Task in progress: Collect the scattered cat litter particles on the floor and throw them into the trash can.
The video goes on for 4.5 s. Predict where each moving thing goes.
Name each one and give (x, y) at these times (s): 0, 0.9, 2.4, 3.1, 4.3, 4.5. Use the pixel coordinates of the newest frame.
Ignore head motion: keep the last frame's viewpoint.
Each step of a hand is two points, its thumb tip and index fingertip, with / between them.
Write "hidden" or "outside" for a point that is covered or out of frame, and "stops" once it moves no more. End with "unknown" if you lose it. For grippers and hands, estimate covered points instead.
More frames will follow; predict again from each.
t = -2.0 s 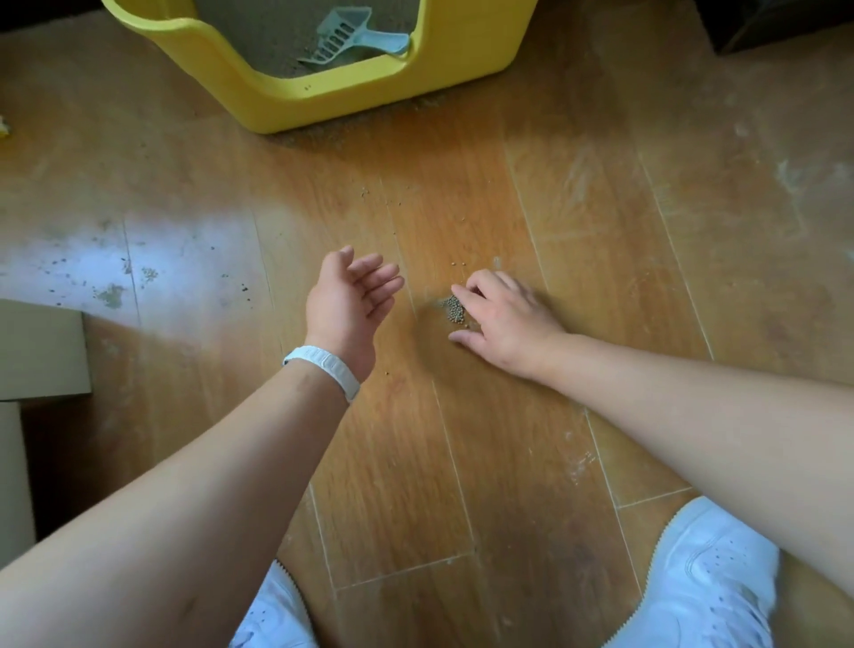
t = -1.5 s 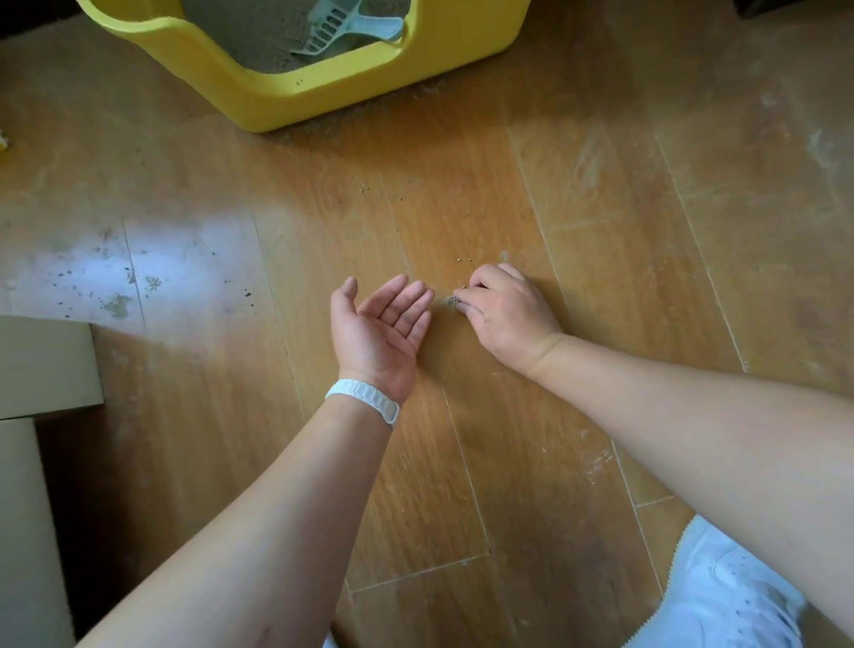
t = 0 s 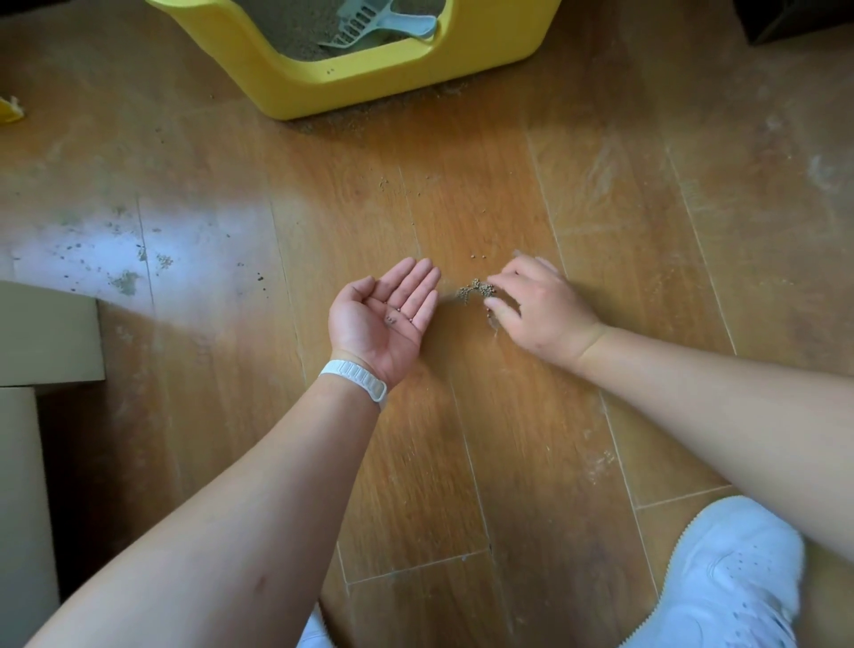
gray cat litter particles: (391, 321) (411, 311) (390, 317) (397, 303) (402, 309) (406, 320)
left hand: (380, 283)/(421, 264) (399, 279)/(438, 260) (378, 286)/(417, 268) (386, 269)/(427, 248) (393, 276)/(433, 257) (398, 284)/(437, 268)
right hand: (492, 298)/(497, 283) (491, 285)/(485, 287) (427, 284)/(409, 279) (455, 316)/(479, 281) (490, 281)/(478, 275) (439, 296)/(439, 302)

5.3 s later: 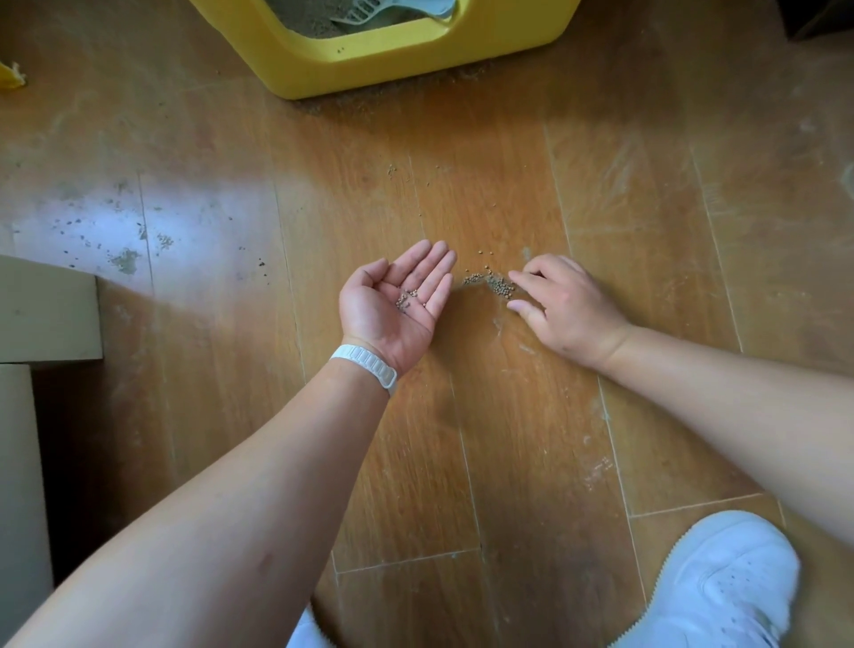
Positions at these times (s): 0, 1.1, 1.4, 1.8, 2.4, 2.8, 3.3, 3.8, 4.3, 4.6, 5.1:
gray cat litter particles: (407, 299) (414, 302) (414, 309) (420, 311) (405, 306) (418, 307) (420, 308) (429, 316) (407, 309) (406, 313) (409, 316)
left hand: (398, 265)/(441, 247) (409, 269)/(454, 252) (407, 274)/(449, 258) (419, 273)/(458, 259) (398, 272)/(441, 257) (413, 271)/(454, 257) (415, 273)/(456, 259) (420, 281)/(446, 274) (401, 276)/(441, 261) (400, 280)/(442, 265) (406, 282)/(445, 269)
right hand: (513, 299)/(520, 275) (506, 274)/(500, 275) (504, 271)/(494, 271) (432, 300)/(425, 304) (530, 287)/(537, 268) (508, 283)/(511, 269) (525, 279)/(519, 280) (446, 286)/(439, 294) (508, 283)/(517, 261) (479, 287)/(489, 255) (489, 255)/(487, 261)

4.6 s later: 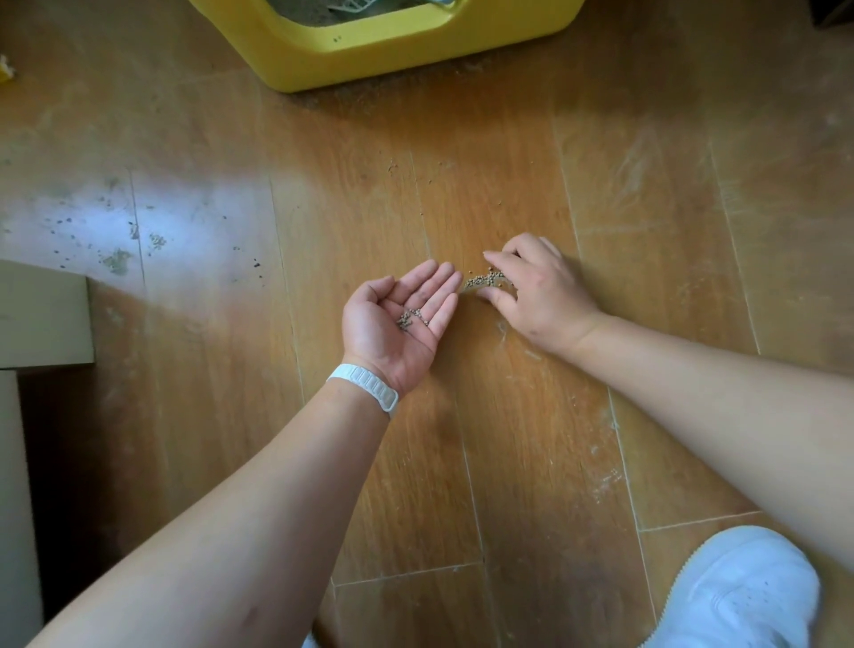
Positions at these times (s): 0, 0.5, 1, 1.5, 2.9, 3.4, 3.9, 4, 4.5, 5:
gray cat litter particles: (407, 318) (411, 321) (416, 325) (410, 312) (402, 315) (392, 322) (402, 317) (409, 320) (420, 314) (431, 321)
left hand: (401, 283)/(446, 268) (407, 285)/(449, 271) (412, 290)/(441, 284) (405, 278)/(449, 262) (395, 281)/(439, 265) (386, 285)/(429, 266) (394, 281)/(434, 259) (399, 284)/(438, 261) (410, 281)/(448, 259) (419, 280)/(467, 259)
right hand: (484, 290)/(494, 256) (495, 256)/(493, 263) (441, 298)/(432, 298) (531, 339)/(547, 286) (502, 307)/(507, 253) (487, 299)/(468, 269) (497, 275)/(478, 280) (500, 274)/(484, 281) (499, 260)/(489, 271) (453, 321)/(445, 329)

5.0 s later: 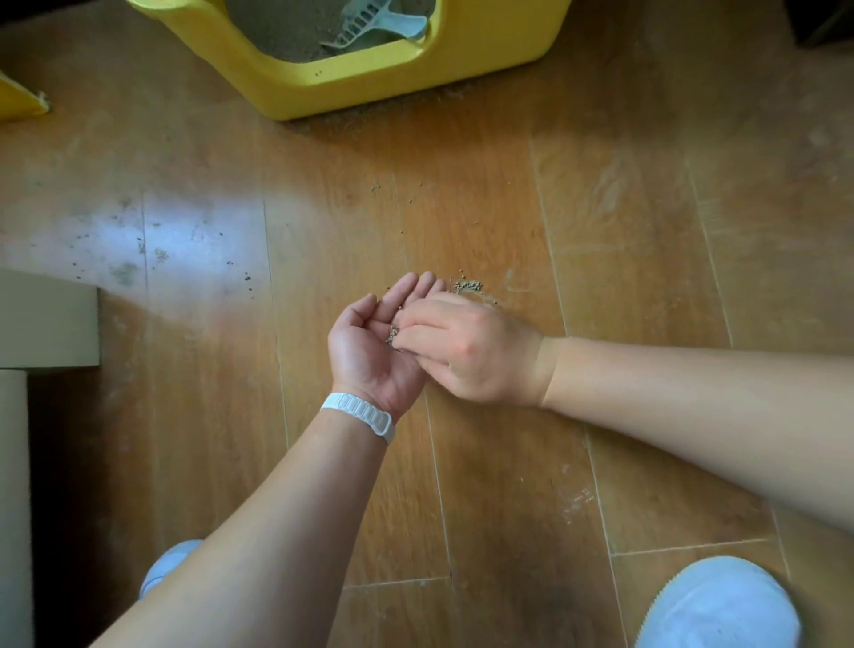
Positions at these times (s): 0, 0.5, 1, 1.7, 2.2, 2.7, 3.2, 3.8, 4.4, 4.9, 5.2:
gray cat litter particles: (394, 335) (376, 335) (379, 340) (376, 338) (377, 334) (377, 326) (373, 334) (367, 343) (372, 341) (368, 317) (367, 306)
left hand: (386, 296)/(430, 276) (365, 300)/(405, 277) (368, 303)/(409, 281) (367, 302)/(406, 282) (368, 297)/(406, 278) (367, 290)/(407, 269) (373, 297)/(418, 274) (359, 305)/(399, 283) (362, 302)/(402, 282) (359, 280)/(398, 262) (357, 269)/(399, 251)
right hand: (413, 336)/(407, 343) (480, 327)/(489, 285) (461, 334)/(453, 290) (449, 311)/(444, 307) (473, 293)/(463, 304) (464, 287)/(463, 300) (395, 342)/(386, 350) (478, 313)/(480, 291) (453, 302)/(446, 298) (469, 292)/(458, 302) (464, 288)/(458, 301)

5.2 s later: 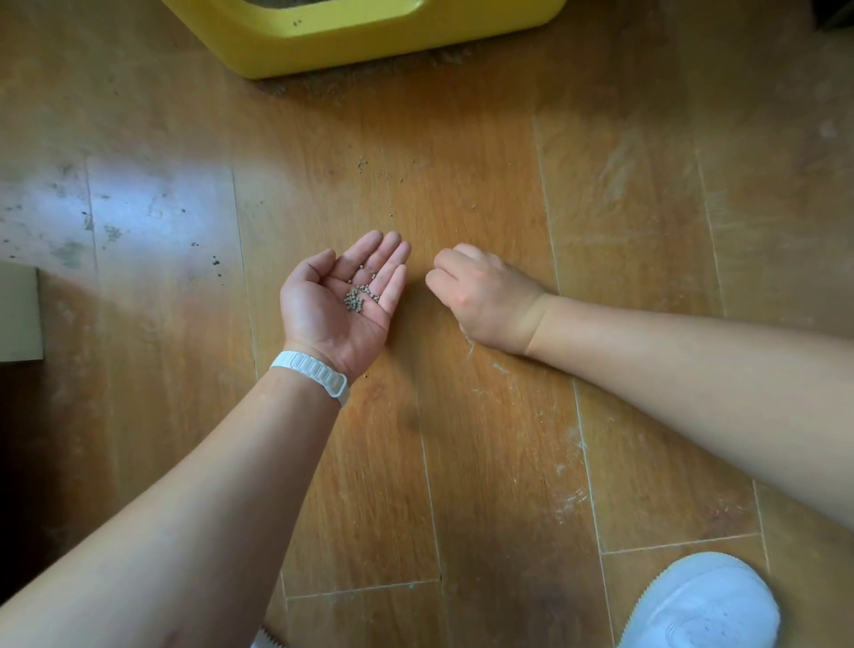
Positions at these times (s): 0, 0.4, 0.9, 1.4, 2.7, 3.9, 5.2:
gray cat litter particles: (355, 298) (371, 305) (346, 321) (343, 316) (358, 286) (351, 281) (330, 308)
left hand: (343, 257)/(390, 238) (353, 263)/(398, 245) (333, 271)/(385, 254) (330, 269)/(380, 250) (344, 238)/(395, 217) (339, 236)/(387, 216) (318, 267)/(361, 243)
right hand: (460, 280)/(452, 293) (405, 283)/(393, 288) (425, 302)/(412, 294) (457, 339)/(446, 298) (419, 307)/(409, 277) (451, 285)/(443, 298) (447, 308)/(433, 280)

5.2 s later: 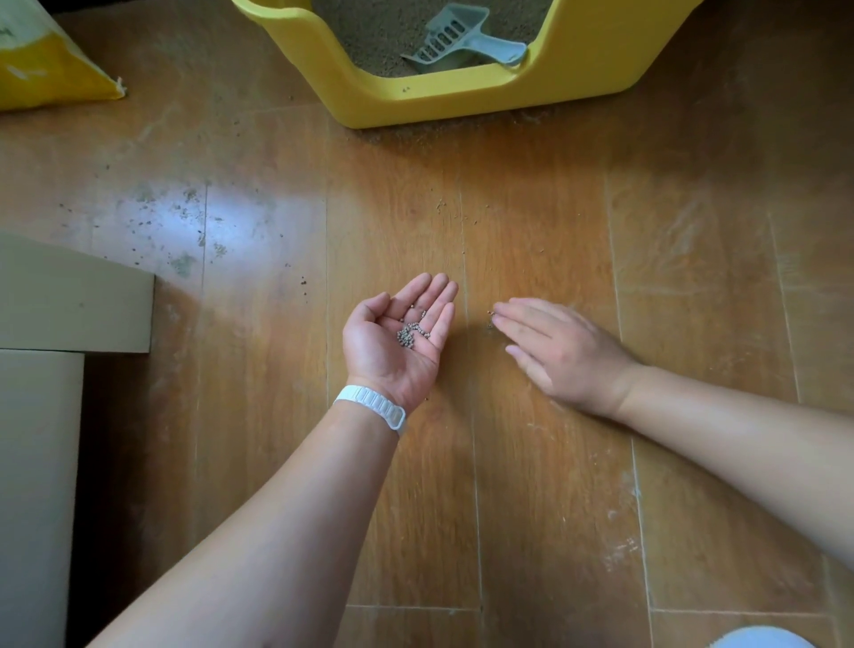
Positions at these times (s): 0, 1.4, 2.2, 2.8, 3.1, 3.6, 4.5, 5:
gray cat litter particles: (407, 334) (429, 340) (464, 280) (605, 78) outside hidden hidden hidden
left hand: (400, 297)/(441, 279) (414, 305)/(453, 289) (446, 234)/(501, 208) outside unknown
right hand: (511, 344)/(499, 316) (464, 319)/(451, 326) (564, 185)/(534, 172) outside unknown

